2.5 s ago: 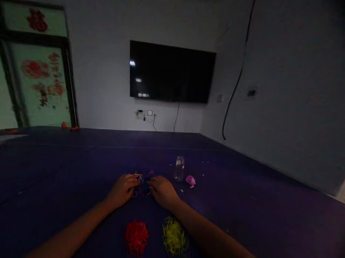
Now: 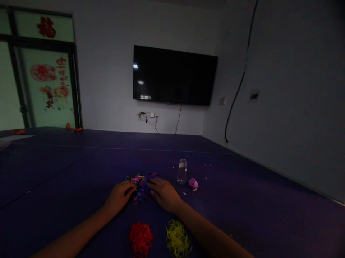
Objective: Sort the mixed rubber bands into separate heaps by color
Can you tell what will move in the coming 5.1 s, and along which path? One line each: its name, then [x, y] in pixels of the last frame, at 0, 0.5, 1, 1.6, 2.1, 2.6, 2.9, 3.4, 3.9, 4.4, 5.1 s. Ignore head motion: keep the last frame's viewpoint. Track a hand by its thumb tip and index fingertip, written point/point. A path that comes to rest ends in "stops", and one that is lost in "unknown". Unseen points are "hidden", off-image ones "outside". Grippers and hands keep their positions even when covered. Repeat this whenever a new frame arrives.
left hand: [134, 189]/[138, 191] [138, 191]/[140, 193] [129, 183]/[131, 186] [129, 188]/[135, 187] [128, 187]/[131, 185] [127, 187]/[132, 187] [130, 187]/[133, 186] [128, 184]/[134, 183] [128, 185]/[133, 185] [130, 190]/[140, 186] [132, 193]/[141, 190]
right hand: [151, 193]/[146, 186] [147, 202]/[138, 194] [152, 194]/[146, 191] [151, 195]/[148, 193] stops

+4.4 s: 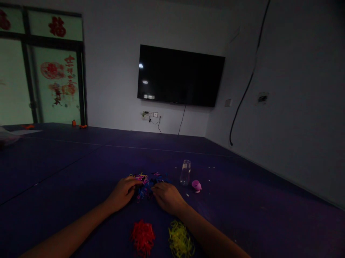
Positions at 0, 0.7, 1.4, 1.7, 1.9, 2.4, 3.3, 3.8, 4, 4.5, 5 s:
small bunch of yellow rubber bands: hidden hidden hidden hidden [147, 192] [148, 190] [147, 190] [148, 189] [149, 188] [151, 186] [151, 186]
left hand: [133, 188]/[143, 185] [134, 191]/[143, 188] [130, 188]/[136, 189] [131, 189]/[137, 191] [130, 190]/[139, 190] [129, 188]/[141, 186] [131, 185]/[137, 186] [130, 181]/[135, 182] [129, 180]/[134, 180] [126, 184]/[135, 184] [129, 183]/[134, 183]

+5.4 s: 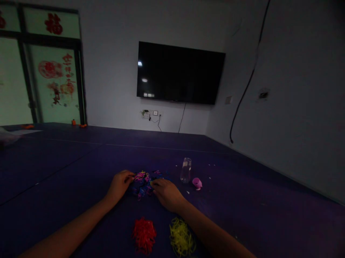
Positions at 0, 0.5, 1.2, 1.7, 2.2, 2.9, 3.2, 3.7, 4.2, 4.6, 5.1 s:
left hand: [133, 178]/[135, 178] [133, 180]/[134, 184] [129, 179]/[130, 185] [129, 180]/[131, 184] [128, 180]/[130, 184] [130, 176]/[132, 180] [129, 175]/[130, 178] [133, 184]/[135, 188] [133, 183]/[138, 183] [134, 184]/[138, 185] [134, 183]/[142, 182]
right hand: [154, 192]/[150, 189] [154, 193]/[150, 189] [154, 192]/[149, 185] [154, 193]/[148, 187] [154, 193]/[149, 187] [155, 192]/[150, 188] [155, 191]/[150, 187] [155, 191]/[150, 187] [155, 191]/[148, 183] stops

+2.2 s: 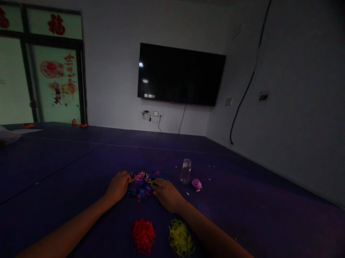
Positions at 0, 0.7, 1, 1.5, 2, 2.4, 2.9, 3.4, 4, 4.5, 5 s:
left hand: [128, 181]/[130, 185] [130, 176]/[132, 181] [129, 176]/[130, 179] [133, 185]/[135, 188] [133, 184]/[138, 184] [134, 184]/[138, 185] [134, 184]/[142, 183] [136, 183]/[143, 183] [135, 186]/[142, 187] [134, 184]/[142, 184] [134, 183]/[145, 173]
right hand: [154, 194]/[149, 188] [155, 193]/[150, 189] [155, 191]/[150, 188] [155, 192]/[150, 188] [155, 192]/[148, 183] [154, 192]/[148, 183] [154, 191]/[148, 184] [154, 190]/[151, 190] [155, 189]/[151, 189] [156, 188]/[153, 189] [161, 187]/[154, 187]

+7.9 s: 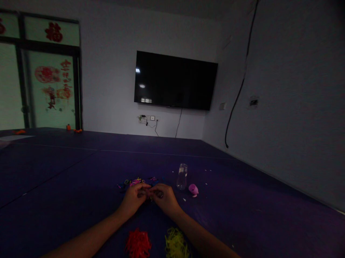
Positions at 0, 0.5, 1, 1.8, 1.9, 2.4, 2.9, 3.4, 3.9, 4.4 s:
left hand: [148, 195]/[151, 188] [147, 196]/[152, 189] [145, 194]/[151, 188] [146, 194]/[150, 188] [145, 193]/[150, 187] [148, 193]/[151, 187] [147, 193]/[151, 188] [148, 189]/[150, 185] [150, 192]/[151, 185] [153, 195]/[153, 197]

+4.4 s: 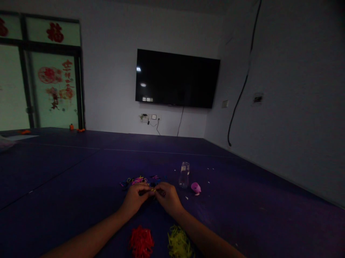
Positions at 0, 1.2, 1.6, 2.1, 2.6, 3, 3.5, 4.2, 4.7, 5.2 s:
small bunch of yellow rubber bands: [154, 190] [152, 189] [153, 188] [155, 188] [155, 189] [155, 189] [161, 182] stops
left hand: [155, 193]/[155, 195] [155, 193]/[153, 195] [153, 189]/[152, 191] [157, 193]/[154, 197] [155, 193]/[154, 195] [151, 189]/[152, 188] [147, 193]/[152, 187] [147, 191]/[151, 186] [146, 191]/[151, 187] [152, 196]/[161, 185]
right hand: [156, 192]/[152, 194] [155, 192]/[153, 193] [155, 191]/[152, 193] [157, 191]/[154, 193] [156, 192]/[153, 192] [156, 192]/[154, 191] [161, 182]/[160, 187] [161, 183]/[156, 181] [161, 184]/[156, 181] [160, 184]/[154, 184]

